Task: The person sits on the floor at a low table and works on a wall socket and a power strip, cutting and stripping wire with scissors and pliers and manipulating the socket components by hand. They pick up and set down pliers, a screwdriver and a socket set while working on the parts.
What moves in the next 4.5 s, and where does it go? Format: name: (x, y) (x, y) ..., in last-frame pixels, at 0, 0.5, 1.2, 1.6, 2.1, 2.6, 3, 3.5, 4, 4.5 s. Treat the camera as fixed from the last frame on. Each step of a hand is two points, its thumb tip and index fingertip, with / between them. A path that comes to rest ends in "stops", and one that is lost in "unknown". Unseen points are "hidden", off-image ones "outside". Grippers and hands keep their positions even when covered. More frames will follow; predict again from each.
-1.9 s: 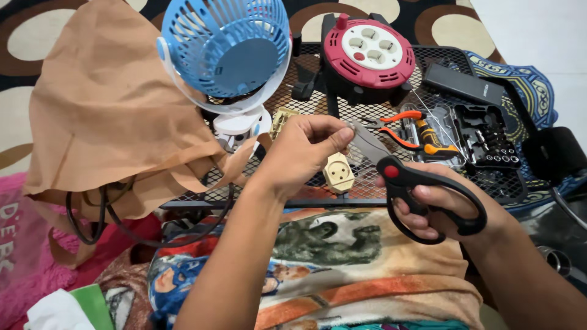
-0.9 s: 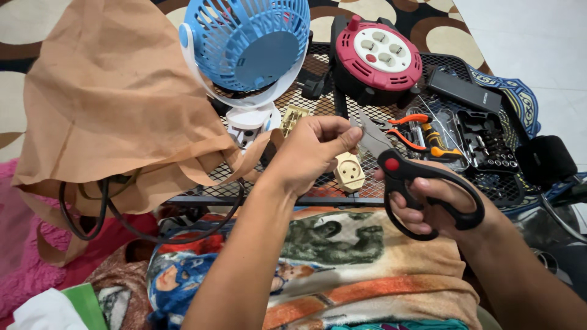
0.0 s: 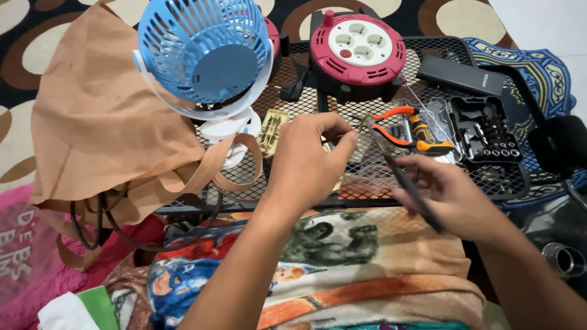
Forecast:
black-handled scissors with red pivot: (404, 179) (378, 161) (390, 168) (390, 168) (400, 160) (446, 154) (415, 173) (405, 168) (399, 164) (397, 165)
short thin electrical wire: (358, 131) (356, 136) (375, 148) (376, 154) (366, 140) (359, 122) (365, 119) (375, 127) (375, 126) hidden
left hand: (353, 135)/(350, 134) (353, 139)/(347, 140) (379, 151)/(381, 146) (381, 157)/(385, 154) (366, 141)/(366, 142) (357, 125)/(353, 127) (362, 121)/(360, 116) (373, 133)/(373, 126) (372, 135)/(374, 128) (364, 130)/(365, 123)
right hand: (395, 195)/(388, 168) (376, 176)/(382, 145) (393, 138)/(392, 148) (392, 140)/(385, 150) (407, 185)/(416, 162) (469, 175)/(449, 142) (458, 185)/(402, 175) (431, 178)/(391, 168) (415, 174)/(386, 163) (409, 176)/(391, 169)

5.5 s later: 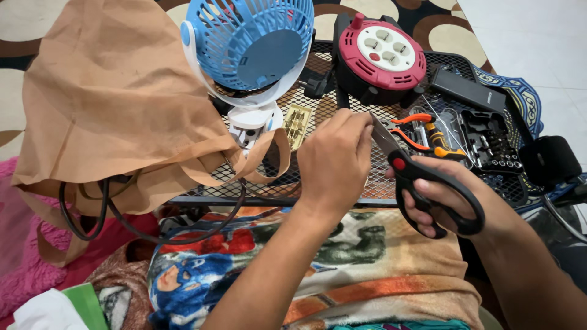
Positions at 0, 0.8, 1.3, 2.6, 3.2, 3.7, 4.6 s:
black-handled scissors with red pivot: (406, 171) (408, 168) (404, 173) (433, 177) (403, 164) (399, 166) (396, 165)
left hand: (370, 129)/(371, 125) (376, 136)/(377, 131) (372, 134)/(371, 130) (356, 110)/(352, 111) (382, 129)/(379, 125) (383, 133)/(379, 133) (376, 129)/(375, 122)
right hand: (418, 183)/(392, 175) (424, 177)/(399, 177) (414, 184)/(393, 177) (455, 198)/(409, 172) (417, 182)/(384, 150) (404, 183)/(379, 150) (401, 178)/(379, 167)

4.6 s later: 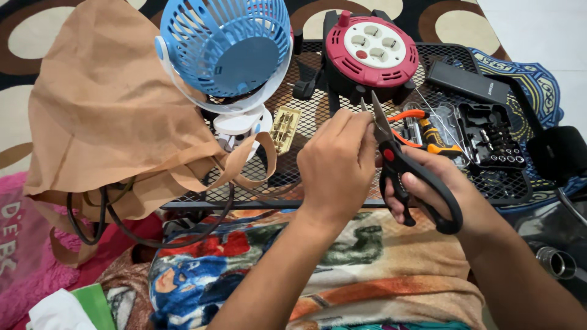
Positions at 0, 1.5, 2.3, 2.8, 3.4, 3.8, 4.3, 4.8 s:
black-handled scissors with red pivot: (396, 162) (400, 162) (407, 190) (400, 191) (407, 180) (405, 173) stops
left hand: (373, 126)/(372, 120) (362, 116)/(358, 114) (364, 124)/(359, 127) (366, 122)/(360, 124) (374, 134)/(371, 130) (373, 136)/(372, 128) (365, 136)/(366, 127) (362, 137)/(365, 127)
right hand: (403, 176)/(381, 164) (402, 179)/(389, 174) (408, 210)/(394, 203) (409, 215)/(384, 196) (419, 201)/(387, 180) (416, 191)/(389, 177) (402, 195)/(392, 189) (402, 187)/(391, 184)

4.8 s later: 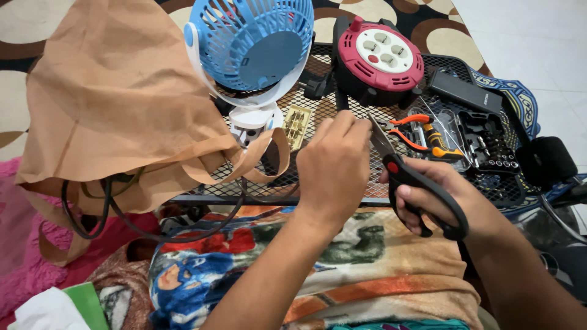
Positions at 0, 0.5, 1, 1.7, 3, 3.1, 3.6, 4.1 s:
black-handled scissors with red pivot: (400, 174) (409, 188) (400, 190) (396, 178) (399, 176) (400, 178) (413, 164) (384, 171)
left hand: (365, 140)/(368, 131) (366, 133)/(362, 133) (372, 136)/(366, 136) (376, 142)/(371, 143) (372, 136)/(368, 135) (371, 134)/(367, 133) (358, 125)/(353, 126) (374, 138)/(368, 139)
right hand: (400, 190)/(388, 187) (407, 208)/(392, 194) (400, 215)/(382, 197) (385, 197)/(374, 185) (393, 193)/(385, 185) (393, 195)/(385, 189) (399, 183)/(413, 156) (387, 191)/(378, 152)

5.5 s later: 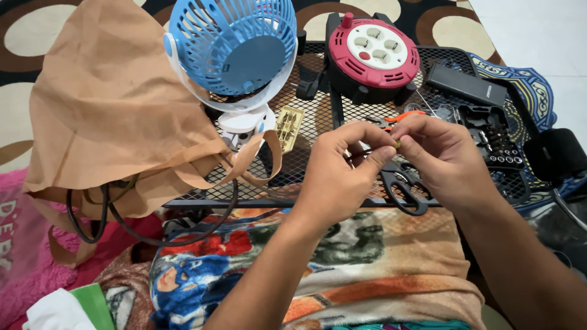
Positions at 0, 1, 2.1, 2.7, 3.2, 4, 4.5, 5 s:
black-handled scissors with red pivot: (391, 171) (391, 171) (391, 171) (392, 166) (451, 179) (420, 178) (420, 178) (414, 179)
short thin electrical wire: (382, 148) (381, 151) (377, 150) (366, 137) (369, 128) (394, 140) (393, 140) hidden
left hand: (393, 152)/(392, 147) (397, 156)/(401, 145) (386, 154)/(384, 154) (367, 140)/(363, 141) (368, 129)/(365, 130) (391, 149)/(393, 141) (391, 150)/(392, 142) (381, 146)/(383, 139)
right hand: (399, 142)/(393, 140) (399, 150)/(389, 152) (387, 156)/(384, 152) (402, 190)/(400, 156) (468, 204)/(442, 173) (443, 190)/(398, 181) (438, 190)/(397, 184) (425, 187)/(393, 186)

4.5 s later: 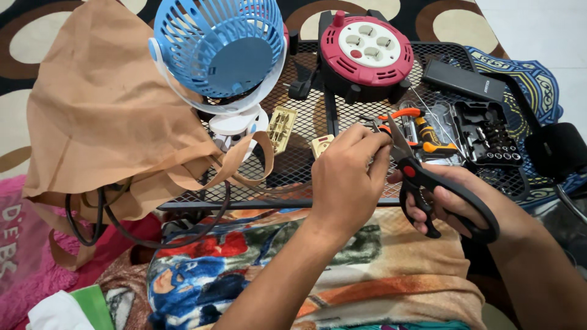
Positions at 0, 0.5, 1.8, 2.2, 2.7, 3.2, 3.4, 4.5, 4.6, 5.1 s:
black-handled scissors with red pivot: (416, 177) (411, 178) (418, 177) (412, 175) (419, 181) (404, 169) (385, 162) stops
short thin electrical wire: (390, 138) hidden hidden hidden hidden (340, 117) (351, 126) (386, 133) (385, 135) (354, 127)
left hand: (388, 148)/(389, 140) (378, 145)/(380, 137) (365, 143)/(370, 131) (364, 142)/(366, 130) (368, 140)/(369, 132) (333, 117)/(331, 115) (348, 125)/(346, 122) (368, 141)/(378, 138) (371, 142)/(377, 140) (350, 131)/(348, 131)
right hand: (437, 189)/(397, 183) (424, 185)/(392, 185) (441, 179)/(397, 186) (431, 181)/(393, 187) (432, 189)/(399, 191) (398, 187)/(403, 163) (388, 182)/(390, 152) (396, 140)/(397, 141) (395, 140)/(390, 146) (403, 139)/(406, 120)

